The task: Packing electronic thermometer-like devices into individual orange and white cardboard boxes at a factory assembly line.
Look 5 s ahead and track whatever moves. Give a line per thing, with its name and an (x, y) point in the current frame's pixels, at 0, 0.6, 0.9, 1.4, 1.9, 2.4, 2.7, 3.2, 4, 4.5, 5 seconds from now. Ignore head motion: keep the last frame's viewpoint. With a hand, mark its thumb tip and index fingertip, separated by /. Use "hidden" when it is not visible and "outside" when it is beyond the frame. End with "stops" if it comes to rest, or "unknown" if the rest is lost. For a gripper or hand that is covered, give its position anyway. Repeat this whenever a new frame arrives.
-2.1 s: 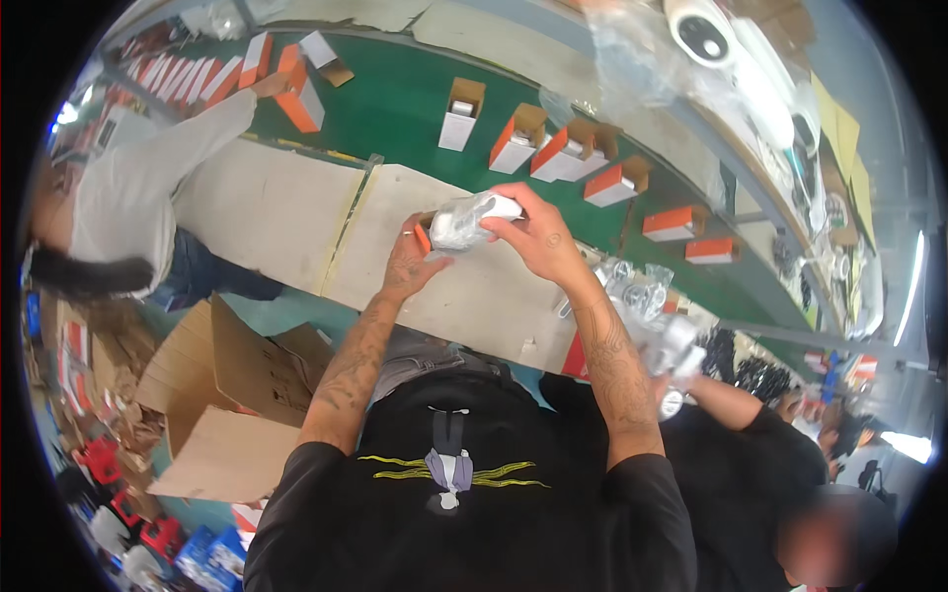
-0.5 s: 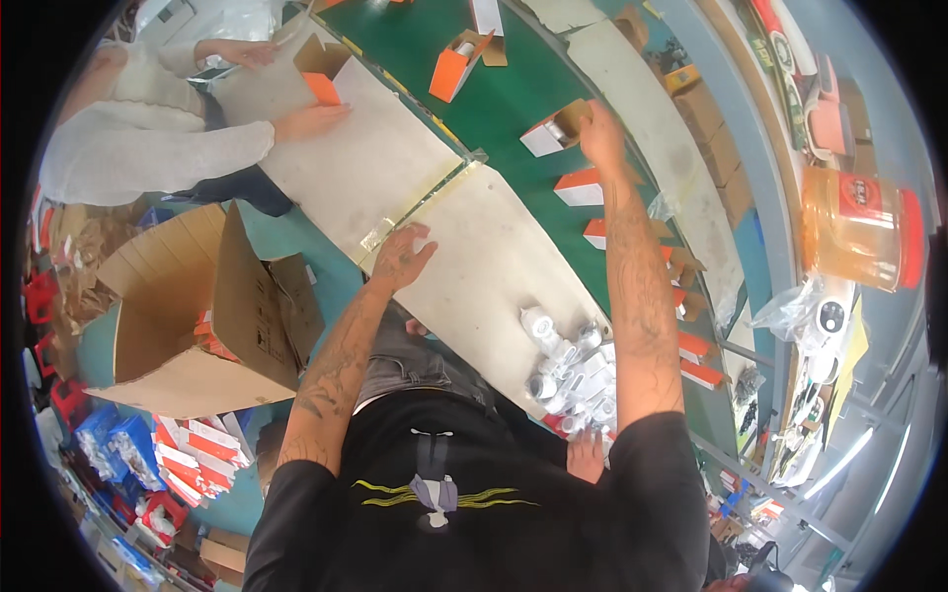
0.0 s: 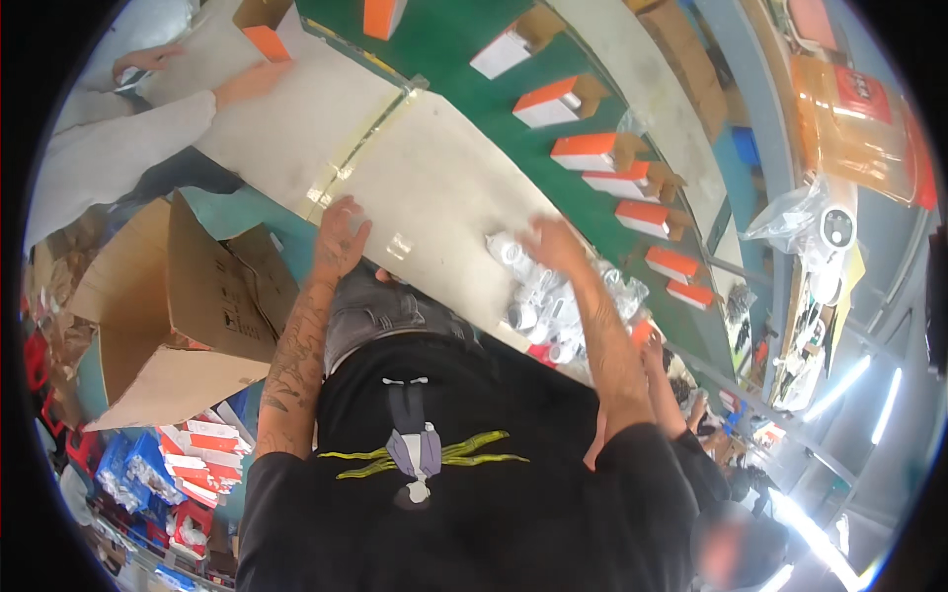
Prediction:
orange and white cardboard box: (267, 27) (267, 27) (267, 27) (436, 185) (431, 201) (436, 180) (481, 54) (450, 38) (482, 27) stops
white device in plastic bag: (511, 252) (498, 212) (484, 207) (463, 193) (435, 210) (448, 174) (488, 48) hidden hidden hidden hidden
left hand: (369, 228)/(359, 213) (366, 195)/(339, 177) (306, 72)/(246, 78) (428, 217)/(417, 179) (425, 230)/(412, 187) (423, 221)/(411, 174) (372, 224)/(362, 208) (365, 239)/(355, 232) (350, 273)/(343, 274) (351, 241)/(335, 223) (356, 242)/(346, 223)
right hand: (518, 237)/(532, 223) (507, 232)/(517, 206) (507, 226)/(517, 200) (484, 197)/(478, 157) (442, 238)/(437, 218) (462, 155)/(463, 142) (515, 33)/(518, 19) (457, 10)/(487, 13) (459, 37)/(457, 19) (388, 192)/(383, 181) (392, 217)/(393, 211)

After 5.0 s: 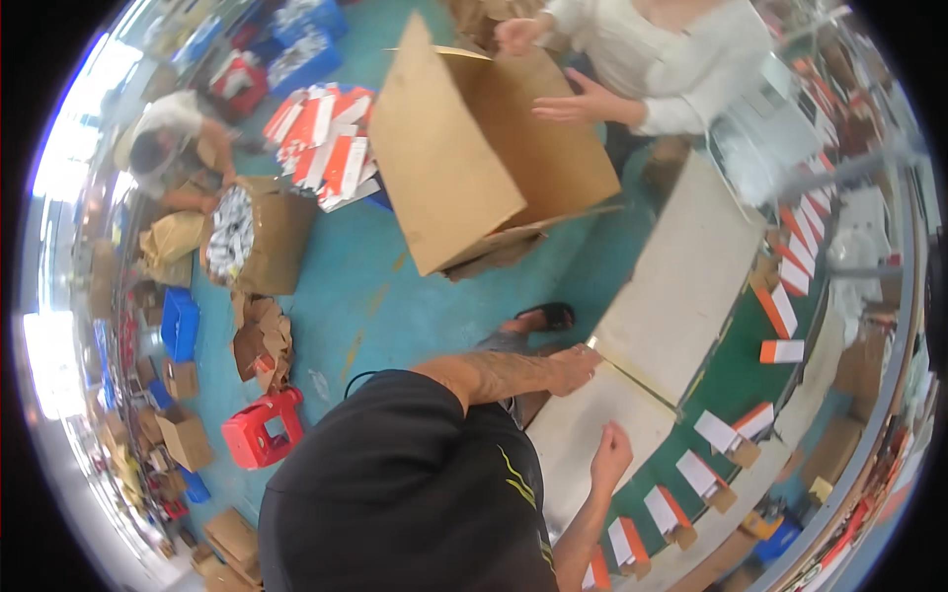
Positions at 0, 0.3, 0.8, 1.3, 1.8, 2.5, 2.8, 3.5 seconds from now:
left hand: (573, 382)/(585, 371) (540, 408)/(557, 396) (530, 415)/(552, 404) (532, 416)/(558, 405) (531, 416)/(560, 405) (533, 418)/(561, 408) (524, 430)/(538, 409) (520, 408)/(547, 393)
right hand: (609, 427)/(610, 424) (561, 444)/(564, 439) (532, 467)/(534, 462) (516, 473)/(517, 469) (518, 470)/(519, 466) (523, 463)/(521, 463) (514, 463)/(508, 465) (520, 494)/(526, 504)

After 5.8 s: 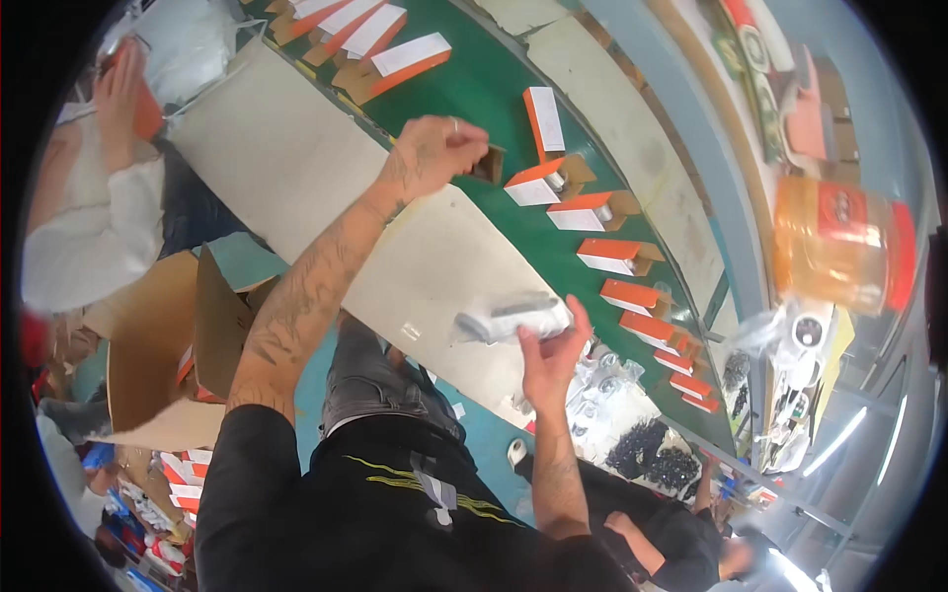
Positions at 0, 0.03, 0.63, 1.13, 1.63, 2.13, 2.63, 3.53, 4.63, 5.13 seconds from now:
orange and white cardboard box: (483, 163) (487, 174) (447, 266) (443, 249) (460, 248) (530, 153) (554, 155) stops
orange and white cardboard box: (400, 64) (400, 64) (400, 64) (400, 64) (400, 64) (400, 64) (436, 91) (418, 279) (455, 219) (536, 146)
white device in plastic bag: (514, 320) (519, 317) (502, 293) (456, 271) (455, 276) (537, 147) hidden hidden hidden hidden
white device in plastic bag: hidden hidden (509, 327) (509, 327) (509, 327) (509, 327) (509, 327) (493, 319) (442, 192) hidden
left hand: (475, 136)/(477, 132) (480, 157)/(482, 153) (440, 290)/(432, 244) (454, 287)/(444, 250) (466, 287)/(457, 247) (398, 151)/(388, 137) (425, 114)/(406, 111) (426, 262)/(392, 225) (431, 211)/(426, 169) (485, 118)/(480, 90)
right hand: (518, 330)/(562, 298) (525, 328)/(571, 296) (511, 310)/(545, 273) (475, 280)/(474, 254) (479, 260)/(471, 245) (564, 126)/(560, 114) (524, 295)/(522, 279) (511, 327)/(516, 305) (460, 341)/(464, 323) (503, 415)/(510, 405)

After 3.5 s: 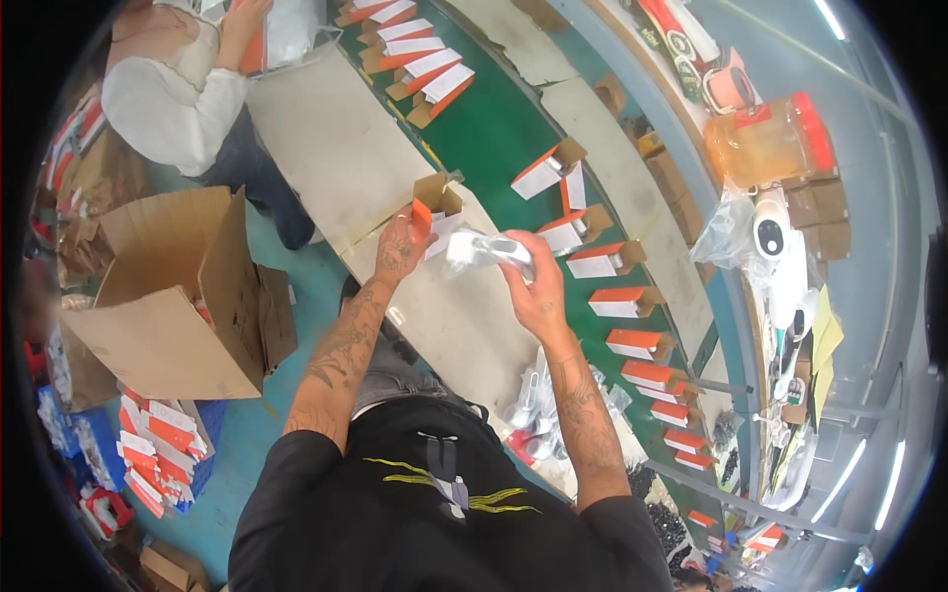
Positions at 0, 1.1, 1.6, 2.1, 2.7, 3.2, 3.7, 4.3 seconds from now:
orange and white cardboard box: (432, 215) (470, 168) (531, 149) (554, 174) stops
orange and white cardboard box: (441, 92) (441, 92) (441, 92) (441, 92) (441, 92) (452, 111) (445, 248) (474, 276)
white device in plastic bag: (490, 252) (458, 187) hidden hidden hidden hidden hidden hidden
white device in plastic bag: hidden hidden hidden hidden (574, 360) (533, 379) (547, 312) (517, 287)
left hand: (436, 238)/(414, 202) (447, 200)/(449, 166) (501, 147)/(500, 125) (417, 285)/(432, 259) (422, 179)/(423, 169) (456, 136)/(449, 128) (436, 268)/(451, 264) (483, 301)/(487, 272)
right hand: (505, 262)/(511, 234) (455, 299)/(462, 280) (485, 406)/(493, 398) (534, 359)/(548, 353) (580, 367)/(600, 365) (548, 390)/(569, 387) (571, 321)/(597, 297) (525, 296)/(534, 274)

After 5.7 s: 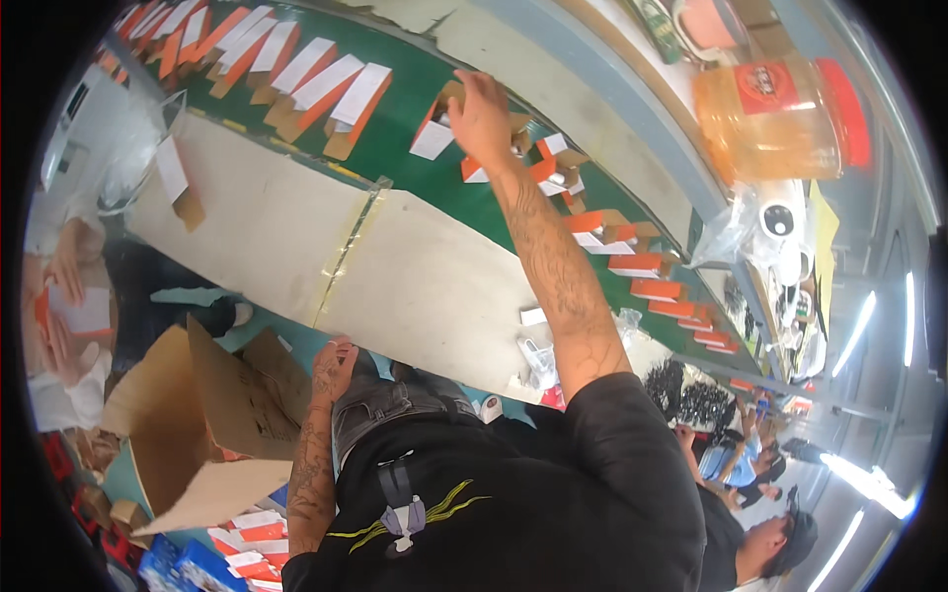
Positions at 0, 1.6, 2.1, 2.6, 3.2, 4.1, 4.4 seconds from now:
orange and white cardboard box: (437, 126) (485, 155) stops
orange and white cardboard box: (552, 147) (652, 154) (468, 372) (444, 300) (455, 306) (444, 267) (489, 165)
white device in plastic bag: hidden hidden hidden (531, 342) (487, 342) hidden hidden
left hand: (355, 347)/(347, 339) (404, 319)/(389, 292) (492, 365)/(486, 338) (460, 339)/(440, 301) (464, 341)/(457, 305) (427, 332)/(410, 303) (386, 334)/(379, 321)
right hand: (455, 101)/(461, 79) (679, 195)/(684, 187) (536, 369)/(536, 357) (535, 342)/(545, 318) (487, 353)/(479, 336) (477, 255)/(475, 247) (507, 152)/(509, 141)

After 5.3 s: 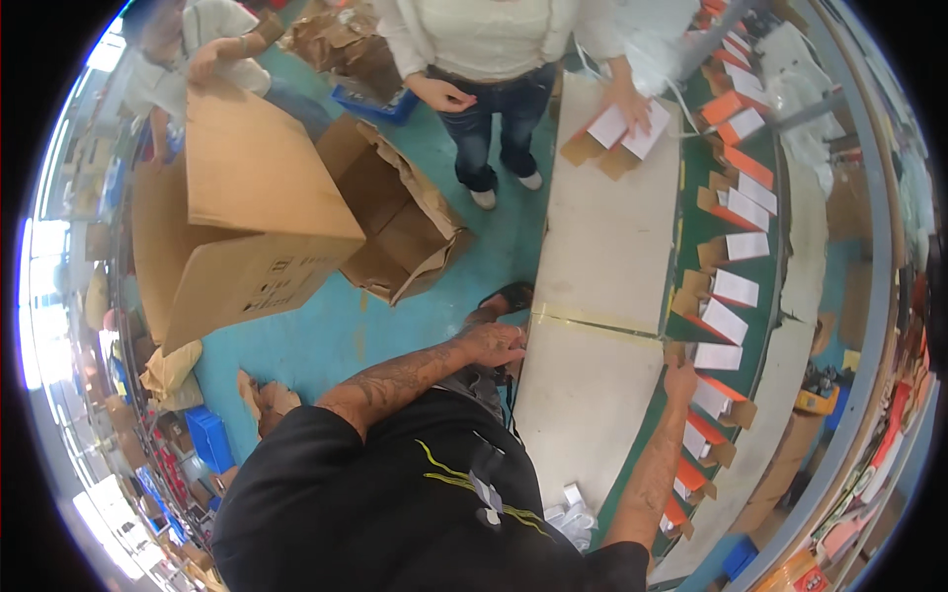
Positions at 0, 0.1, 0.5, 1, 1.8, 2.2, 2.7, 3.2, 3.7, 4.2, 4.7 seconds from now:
orange and white cardboard box: (711, 355) (711, 356) (672, 393) (516, 490) (558, 461) (568, 446) (562, 434) (560, 447) (651, 435) (717, 401) (714, 411)
white device in plastic bag: hidden hidden hidden hidden hidden (583, 515) (573, 496) (558, 464) (656, 447) hidden hidden
left hand: (522, 355)/(520, 344) (522, 360)/(520, 349) (567, 376)/(579, 355) (503, 483)/(551, 478) (541, 468)/(566, 445) (551, 458)/(571, 430) (545, 451)/(571, 423) (542, 450)/(571, 427) (523, 397)/(537, 372) (471, 344)/(469, 332) (502, 351)/(501, 339)
right hand: (675, 355)/(685, 359) (684, 355)/(688, 363) (678, 431)/(691, 420) (547, 498)/(554, 487) (566, 504)/(585, 510) (589, 523)/(614, 519) (576, 508)/(609, 507) (542, 468)/(559, 462) (681, 455)/(690, 448) (747, 401)/(755, 400) (674, 377)/(676, 378)

